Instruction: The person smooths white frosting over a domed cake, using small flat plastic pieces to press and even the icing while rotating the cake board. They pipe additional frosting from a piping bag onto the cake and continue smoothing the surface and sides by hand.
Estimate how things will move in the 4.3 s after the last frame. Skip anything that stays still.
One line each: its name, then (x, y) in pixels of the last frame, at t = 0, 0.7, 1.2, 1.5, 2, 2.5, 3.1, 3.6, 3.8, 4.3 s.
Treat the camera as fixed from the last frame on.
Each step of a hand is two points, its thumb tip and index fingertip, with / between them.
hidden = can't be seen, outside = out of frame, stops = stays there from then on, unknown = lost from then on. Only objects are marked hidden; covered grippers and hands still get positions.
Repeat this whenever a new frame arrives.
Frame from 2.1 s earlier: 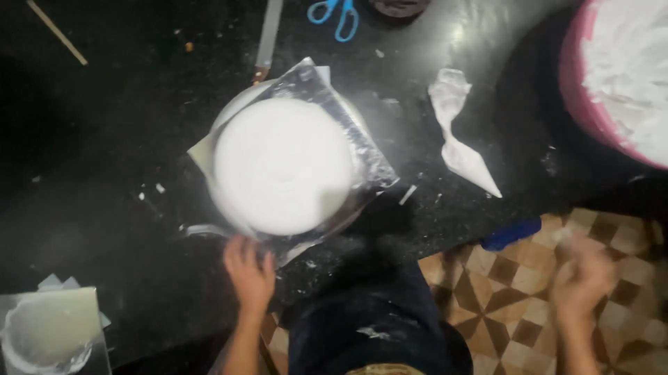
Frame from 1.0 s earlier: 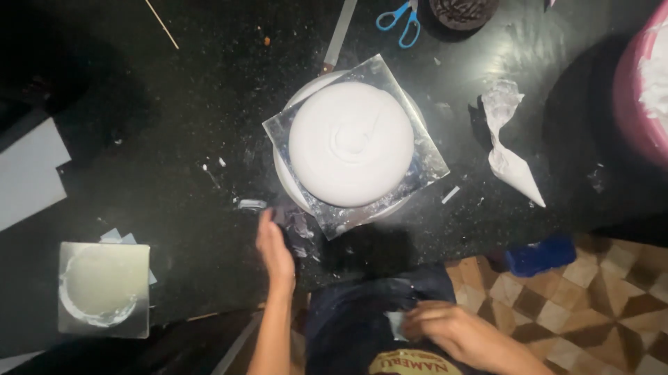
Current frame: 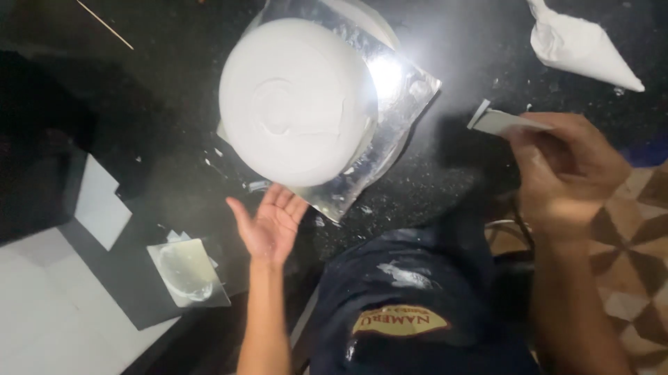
white frosted cake on silver board and turntable: (299, 104) (317, 127) (299, 114) (304, 125) (308, 128) (300, 123) (300, 136) (289, 137) (287, 135) (307, 134)
small flat plastic scraper: (501, 122) (330, 79) (344, 141) (315, 71) (277, 71) (320, 108) (337, 105) (305, 83) (318, 98) (340, 130)
left hand: (225, 201)/(284, 182) (233, 215)/(288, 192) (250, 215)/(293, 203) (235, 223)/(292, 200) (230, 218)/(288, 196) (253, 221)/(302, 203) (250, 221)/(298, 202) (228, 216)/(275, 191) (232, 216)/(277, 191) (292, 233)/(321, 218)
right hand: (515, 129)/(525, 119) (353, 81)/(330, 72) (363, 154)/(333, 149) (341, 73)/(319, 70) (306, 53)/(281, 63) (336, 101)/(321, 100) (347, 94)/(344, 101) (346, 69)/(317, 78) (349, 95)/(325, 94) (361, 145)/(342, 130)

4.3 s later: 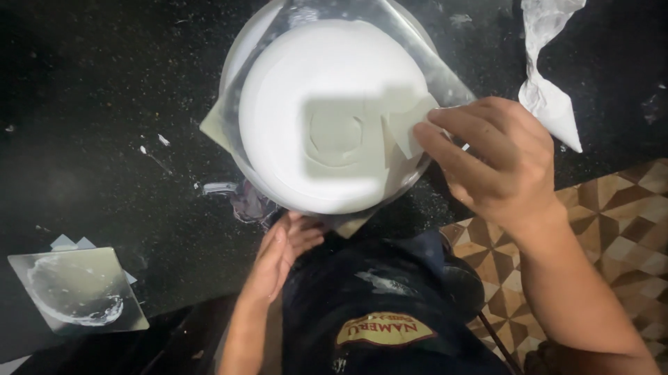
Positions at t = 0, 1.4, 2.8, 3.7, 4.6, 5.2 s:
white frosted cake on silver board and turntable: (334, 118) (332, 104) (331, 87) (327, 49) (327, 49) (315, 66)
small flat plastic scraper: (413, 126) (417, 139) (407, 181) (235, 199) (409, 160) (409, 160)
small dark wiping cloth: (252, 205) (252, 205) (252, 205) (230, 216) (262, 171) (206, 180)
left hand: (280, 226)/(304, 208) (301, 247)/(307, 203) (270, 197)/(269, 172) (214, 216)/(222, 201) (279, 141)/(258, 117) (265, 174)/(270, 146)
right hand: (434, 146)/(421, 126) (433, 156)/(424, 147) (422, 210)/(421, 185) (243, 217)/(216, 203) (486, 75)/(503, 48) unknown

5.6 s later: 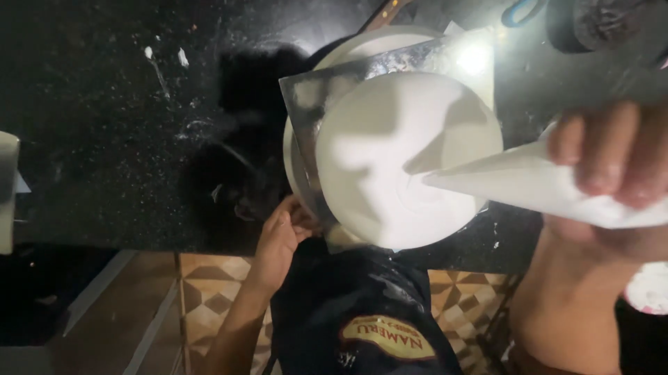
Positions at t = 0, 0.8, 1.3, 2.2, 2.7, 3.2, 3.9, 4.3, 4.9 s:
white frosted cake on silver board and turntable: (408, 160) (398, 167) (397, 168) (388, 164) (392, 165) (389, 149) (423, 111) stops
small flat plastic scraper: (415, 227) (415, 227) (415, 227) (415, 227) (415, 227) (415, 227) (415, 227) (424, 208) (390, 228)
piping bag of white frosting: hidden (473, 158) (494, 148) (483, 210) (496, 213) (522, 182) (543, 158) stops
left hand: (284, 212)/(307, 196) (283, 218)/(307, 202) (288, 221)/(306, 203) (280, 222)/(298, 204) (277, 218)/(295, 201) (268, 203)/(281, 183) (291, 185)/(270, 153) (328, 211)/(327, 182) (376, 243)/(400, 218)

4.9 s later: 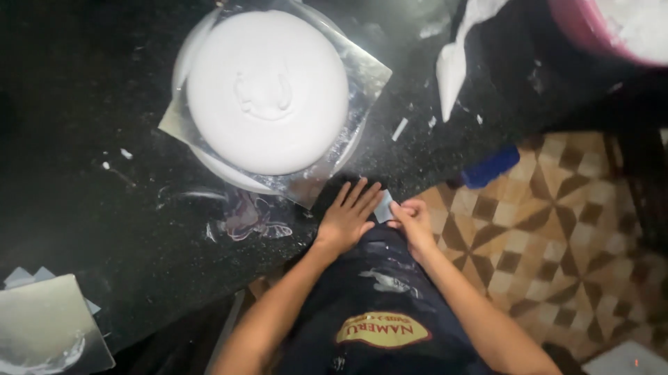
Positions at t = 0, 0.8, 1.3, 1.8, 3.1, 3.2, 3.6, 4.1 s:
white frosted cake on silver board and turntable: (267, 94) (267, 94) (267, 94) (268, 125) (264, 137) (265, 136) (260, 137) (237, 98)
small flat plastic scraper: (384, 206) (390, 215) (383, 173) (223, 125) (248, 151) (249, 151) (256, 150) (331, 117)
left hand: (373, 227)/(380, 192) (387, 228)/(387, 228) (326, 249)/(327, 233) (267, 246)/(266, 214) (232, 251)/(269, 226) (232, 256)/(271, 233) (221, 251)/(262, 227) (178, 217)/(223, 188)
right hand: (394, 207)/(409, 203) (412, 221)/(411, 207) (428, 179)/(428, 168) (325, 132)/(302, 117) (309, 164)/(293, 149) (309, 164)/(293, 150) (312, 159)/(293, 150) (377, 129)/(362, 114)

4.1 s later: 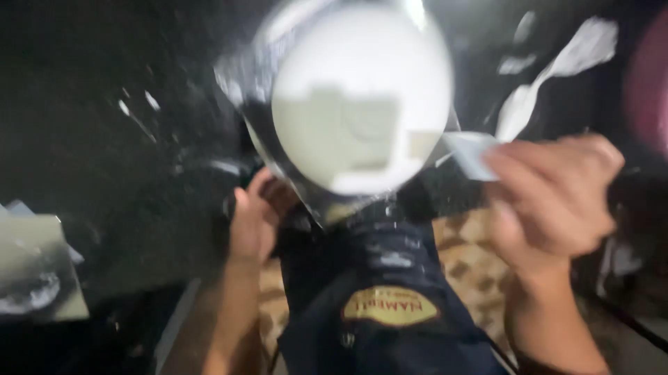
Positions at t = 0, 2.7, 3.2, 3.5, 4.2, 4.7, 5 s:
white frosted cake on silver board and turntable: (361, 100) (377, 131) stops
small flat plastic scraper: (473, 154) (509, 167) stops
small dark wiping cloth: hidden hidden hidden hidden (603, 316) (571, 242) (483, 275)
long metal icing spatula: hidden outside outside outside outside (490, 254) (486, 258)
right hand: (498, 171)/(493, 155) outside outside/(656, 222) (637, 259)/(614, 268) (597, 331)/(574, 332) (480, 319)/(470, 313) unknown

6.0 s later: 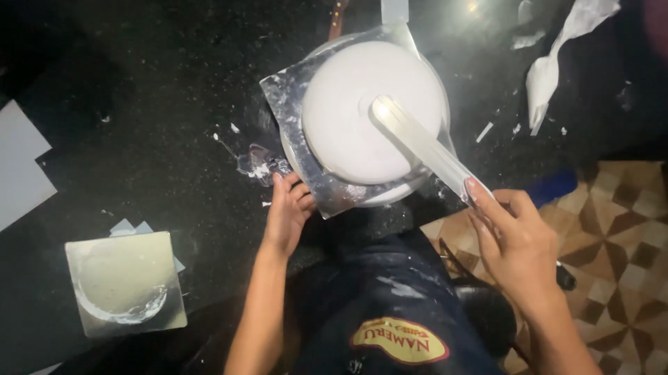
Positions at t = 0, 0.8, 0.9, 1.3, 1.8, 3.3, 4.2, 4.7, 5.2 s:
white frosted cake on silver board and turntable: (372, 112) (373, 121) (372, 123) (371, 124) (377, 128) (364, 125) (367, 130) (368, 126) (363, 124)
long metal icing spatula: (430, 151) (420, 162) (420, 162) (415, 161) (416, 161) (405, 161) (400, 159) stops
left hand: (273, 175)/(308, 169) (268, 194)/(306, 184) (284, 196)/(321, 195) (244, 200)/(294, 179) (262, 194)/(310, 180) (311, 242)/(332, 211) (291, 221)/(310, 189) (297, 218)/(307, 188) (295, 219)/(311, 192)
right hand: (472, 218)/(472, 185) (462, 221)/(462, 191) (461, 222)/(462, 192) (458, 222)/(457, 192) (458, 221)/(457, 192) (448, 222)/(446, 192) (443, 221)/(442, 190) stops

